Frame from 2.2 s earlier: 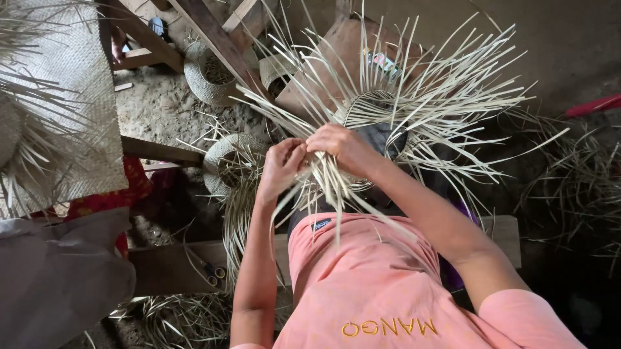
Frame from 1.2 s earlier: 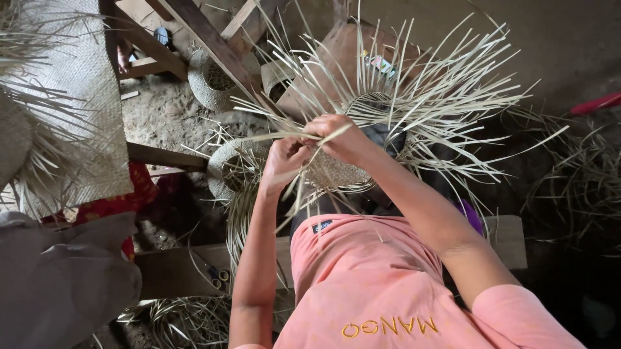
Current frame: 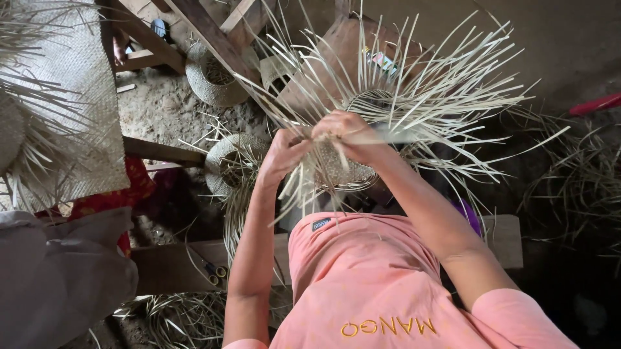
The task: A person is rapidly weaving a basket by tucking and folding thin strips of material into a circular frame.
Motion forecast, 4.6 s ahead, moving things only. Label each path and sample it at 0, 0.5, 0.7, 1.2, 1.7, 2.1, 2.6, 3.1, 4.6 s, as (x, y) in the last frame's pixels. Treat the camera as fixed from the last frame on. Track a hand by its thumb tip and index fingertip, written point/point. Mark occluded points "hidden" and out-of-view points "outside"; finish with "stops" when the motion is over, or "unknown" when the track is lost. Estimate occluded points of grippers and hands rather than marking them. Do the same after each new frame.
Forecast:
left hand: (314, 144)/(314, 151) (318, 138)/(313, 153) (316, 145)/(320, 146) (318, 138)/(323, 143) (319, 137)/(321, 139) (323, 137)/(322, 143) (330, 129)/(330, 130) (334, 125)/(328, 129) (332, 125)/(331, 121)
right hand: (322, 140)/(319, 140) (319, 146)/(319, 143) (320, 136)/(319, 134) (330, 137)/(326, 140) (321, 125)/(326, 125) (330, 138)/(333, 140) (326, 129)/(331, 130) (323, 123)/(337, 122) (333, 120)/(341, 117)

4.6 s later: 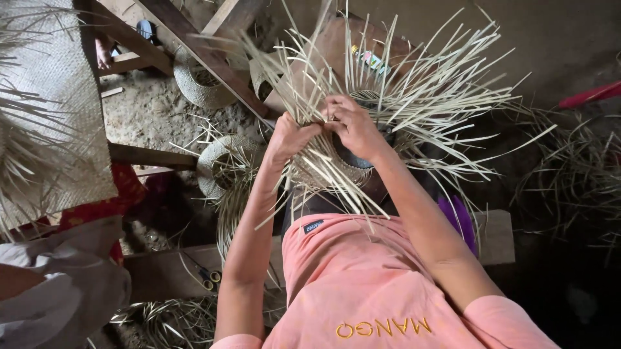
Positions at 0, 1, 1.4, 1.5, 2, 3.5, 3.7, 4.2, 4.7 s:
left hand: (322, 129)/(320, 125) (329, 127)/(330, 120) (324, 127)/(327, 113) (332, 125)/(336, 109) (328, 121)/(330, 112) (331, 128)/(325, 128) (324, 140)/(319, 137) (293, 143)/(290, 121) (301, 206)/(299, 193)
right hand: (321, 124)/(329, 122) (325, 120)/(331, 119) (323, 116)/(330, 112) (322, 114)/(328, 109) (338, 123)/(337, 120) (307, 134)/(308, 128) (277, 152)/(278, 150) (272, 173)/(264, 168) (305, 144)/(266, 143)

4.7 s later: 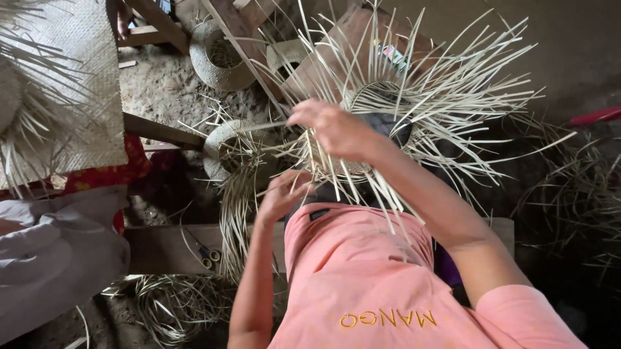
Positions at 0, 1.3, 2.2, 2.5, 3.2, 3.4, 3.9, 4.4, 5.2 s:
left hand: (312, 189)/(311, 177) (307, 178)/(312, 179) (322, 171)/(315, 167) (324, 166)/(304, 141) (308, 166)/(289, 142) (317, 177)/(310, 142) (311, 124)/(283, 122) (309, 135)/(305, 138) (312, 132)/(314, 138)
right hand: (326, 125)/(287, 120) (329, 173)/(328, 169) (367, 149)/(370, 110) (339, 173)/(330, 114) (306, 191)/(301, 132) (303, 185)/(300, 136) (313, 186)/(311, 181) (323, 241)/(315, 213) (392, 145)/(396, 132)

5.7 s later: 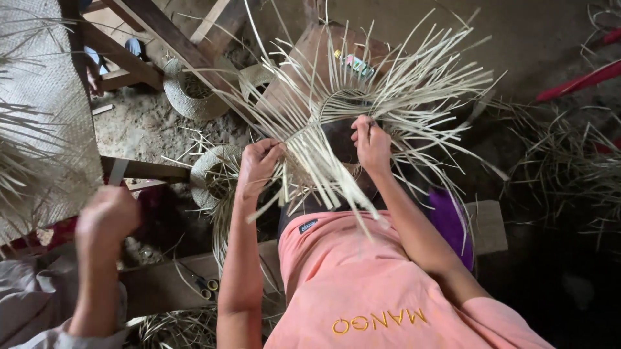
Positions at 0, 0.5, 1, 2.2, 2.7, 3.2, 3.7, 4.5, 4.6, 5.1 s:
left hand: (281, 148)/(284, 152) (298, 177)/(298, 179) (294, 167)/(294, 165) (292, 168)/(295, 168) (289, 167)/(293, 168) (288, 170)/(294, 173) (294, 174)/(295, 172) (288, 177)/(286, 172) (286, 174)/(287, 173) (297, 166)/(297, 161)
right hand: (362, 120)/(353, 131) (366, 122)/(357, 134) (368, 123)/(359, 133) (318, 144)/(316, 138) (299, 160)/(298, 159) (289, 166)/(292, 162) (287, 162)/(293, 159) (292, 160)/(296, 160) (293, 161)/(298, 160) (286, 165)/(290, 161)

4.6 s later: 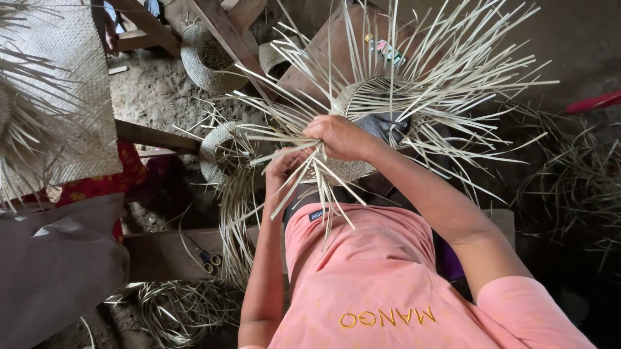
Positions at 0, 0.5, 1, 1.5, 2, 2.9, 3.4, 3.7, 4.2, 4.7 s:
left hand: (306, 161)/(307, 160) (318, 154)/(318, 149) (309, 155)/(317, 156) (309, 152)/(312, 149) (311, 151)/(314, 155) (314, 142)/(319, 142) (315, 140)/(317, 147) (323, 141)/(323, 154) (320, 138)/(325, 142) (323, 137)/(327, 139)
right hand: (313, 147)/(318, 147) (306, 152)/(311, 148) (312, 148)/(313, 153) (319, 156)/(318, 155) (310, 147)/(308, 143) (323, 146)/(322, 144) (322, 145)/(323, 138) (329, 137)/(320, 136) (331, 144)/(325, 142) (329, 137)/(326, 133)

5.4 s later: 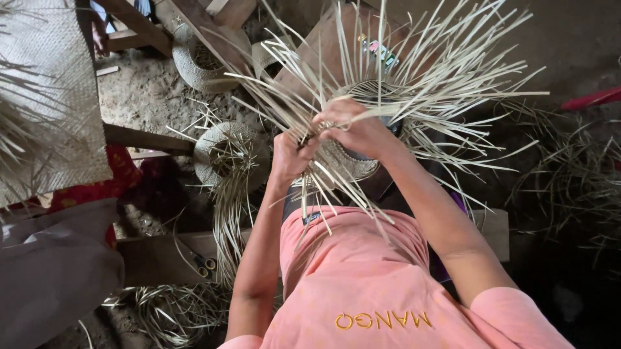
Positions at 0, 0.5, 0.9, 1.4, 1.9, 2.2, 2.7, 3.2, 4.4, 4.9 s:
partly woven straw basket with loose strips: (353, 134) (358, 131) (351, 134) (342, 136) (342, 138) (341, 139) (339, 140) (335, 144) (345, 142) (347, 141)
left hand: (316, 138)/(314, 145) (324, 141)/(321, 146) (321, 131)/(323, 134) (325, 128)/(310, 143) (323, 133)/(319, 139) (325, 130)/(322, 138) (331, 129)/(327, 139) (327, 126)/(327, 130) stops
right hand: (318, 135)/(316, 122) (329, 134)/(324, 131) (339, 139)/(324, 134) (329, 131)/(326, 132) (327, 123)/(329, 118) (326, 140)/(327, 136) (320, 107)/(326, 104) (327, 113)/(332, 111) (354, 122)/(355, 122) (355, 129)/(360, 125)

